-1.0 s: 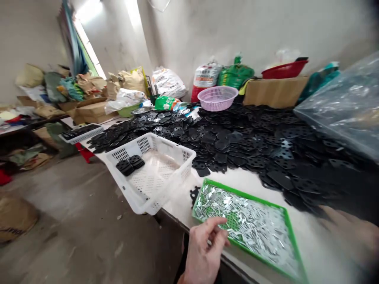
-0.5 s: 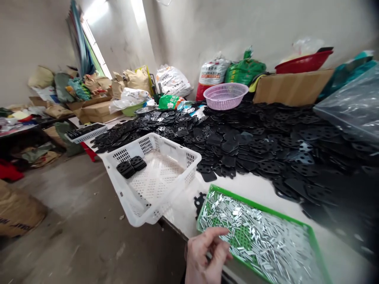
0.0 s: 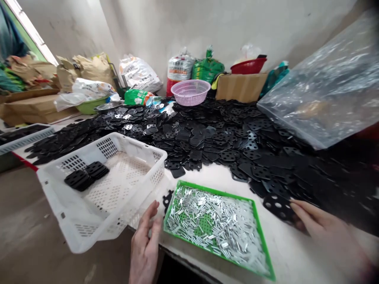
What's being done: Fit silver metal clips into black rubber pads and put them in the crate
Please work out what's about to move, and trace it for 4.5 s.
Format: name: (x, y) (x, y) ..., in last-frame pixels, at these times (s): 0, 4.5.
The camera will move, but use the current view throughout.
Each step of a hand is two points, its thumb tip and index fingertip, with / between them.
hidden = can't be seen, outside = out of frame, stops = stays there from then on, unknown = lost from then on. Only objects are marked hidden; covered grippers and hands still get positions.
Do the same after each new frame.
black perforated rubber pad: (168, 200) (178, 211)
left hand: (160, 215)/(156, 201) (179, 218)/(172, 198)
right hand: (293, 206)/(283, 201) (285, 228)/(270, 217)

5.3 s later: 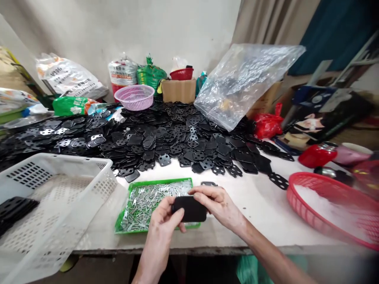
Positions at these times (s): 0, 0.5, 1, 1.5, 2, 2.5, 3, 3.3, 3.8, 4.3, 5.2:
solid black rubber pad: (189, 209) (173, 205) (166, 204) (161, 211) (153, 206) (152, 207) (161, 211) (171, 215) (173, 217) (175, 245) (172, 211)
black perforated rubber pad: (208, 185) (208, 185) (210, 189) (212, 189) (213, 188) (213, 188) (213, 188) (213, 188) (213, 188) (213, 188) (217, 189)
silver metal clip: hidden hidden hidden hidden hidden hidden (182, 192) (177, 196) (177, 201) hidden hidden
left hand: (185, 206)/(185, 203) (168, 203)/(163, 200) (163, 200)/(160, 195) (158, 202)/(159, 199) (151, 200)/(148, 200) (149, 202)/(149, 199) (158, 203)/(160, 197) (170, 209)/(170, 199) (172, 210)/(174, 201) (171, 220)/(177, 220) (164, 204)/(162, 196)
right hand: (195, 196)/(189, 197) (194, 202)/(188, 203) (213, 193)/(206, 182) (217, 194)/(210, 183) (188, 198)/(188, 199) (189, 195)/(187, 197) (181, 191)/(181, 195) (177, 196)/(178, 200) (181, 201)/(184, 207) (184, 231)/(174, 218) (222, 193)/(214, 186)

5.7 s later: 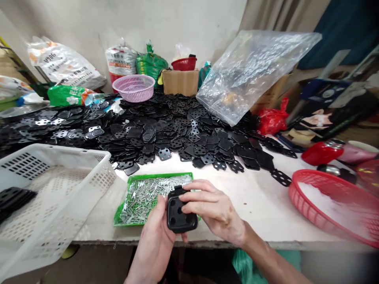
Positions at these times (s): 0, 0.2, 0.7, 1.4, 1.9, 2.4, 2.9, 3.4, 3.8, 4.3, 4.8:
solid black rubber pad: (181, 213) (176, 211) (180, 215) (170, 198) (169, 200) (173, 209) (171, 210) (170, 210) (171, 211) (173, 208) (172, 213)
black perforated rubber pad: (181, 211) (174, 208) (179, 211) (168, 198) (166, 200) (171, 209) (169, 210) (168, 209) (169, 209) (170, 207) (170, 212)
left hand: (170, 196)/(178, 198) (170, 200)/(173, 196) (173, 208)/(171, 198) (164, 198)/(165, 193) (166, 198)/(167, 193) (172, 204)/(172, 197) (171, 204)/(170, 201) (166, 209)/(162, 196) (168, 208)/(164, 198) (167, 203)/(167, 194) (170, 206)/(171, 202)
right hand: (195, 209)/(183, 212) (195, 207)/(179, 203) (186, 199)/(180, 192) (188, 196)/(180, 186) (183, 197)/(176, 189) (178, 200)/(174, 194) (177, 201)/(174, 199) (176, 205)/(172, 194) (174, 205)/(170, 194) (179, 197)/(174, 187) (175, 203)/(177, 205)

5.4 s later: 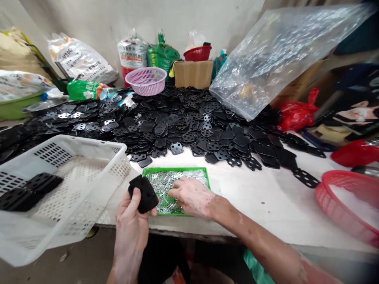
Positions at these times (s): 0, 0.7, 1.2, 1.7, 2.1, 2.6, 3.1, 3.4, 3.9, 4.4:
solid black rubber pad: (144, 195) (149, 197) (164, 200) (182, 203) (185, 203) (181, 200) (149, 201) (152, 199) (166, 199) (157, 199)
black perforated rubber pad: (144, 195) (149, 197) (164, 200) (182, 202) (185, 202) (181, 200) (149, 200) (153, 198) (168, 197) (157, 198)
silver metal clip: hidden hidden (178, 179) (185, 180) (187, 182) hidden hidden hidden hidden hidden
right hand: (179, 201)/(176, 202) (181, 201)/(181, 201) (182, 180)/(179, 180) (188, 180)/(185, 177) (190, 181)/(189, 180) (187, 183)/(179, 180) (179, 184)/(174, 183) (180, 206)/(182, 204) (184, 183)/(185, 183) (178, 206)/(173, 206)

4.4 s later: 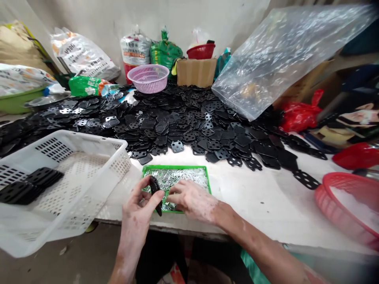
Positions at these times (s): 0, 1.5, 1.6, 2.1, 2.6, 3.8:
solid black rubber pad: (156, 196) (155, 196) (155, 196) (166, 193) (169, 193) (170, 191)
left hand: (160, 189)/(150, 177) (159, 189)/(150, 178) (160, 189)/(151, 178) (177, 191)/(163, 175) (181, 191)/(167, 177) (181, 190)/(165, 175)
right hand: (177, 203)/(172, 203) (182, 198)/(183, 201) (185, 197)/(184, 200) (181, 185)/(180, 187) (182, 184)/(181, 184) (185, 177)/(181, 178)

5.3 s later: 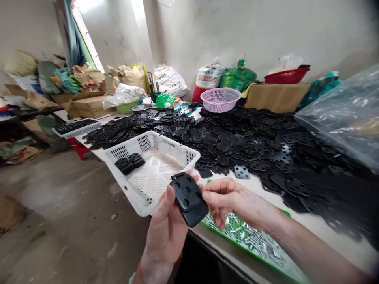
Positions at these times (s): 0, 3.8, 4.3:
right hand: (201, 195)/(205, 207) (299, 214)/(294, 201) outside

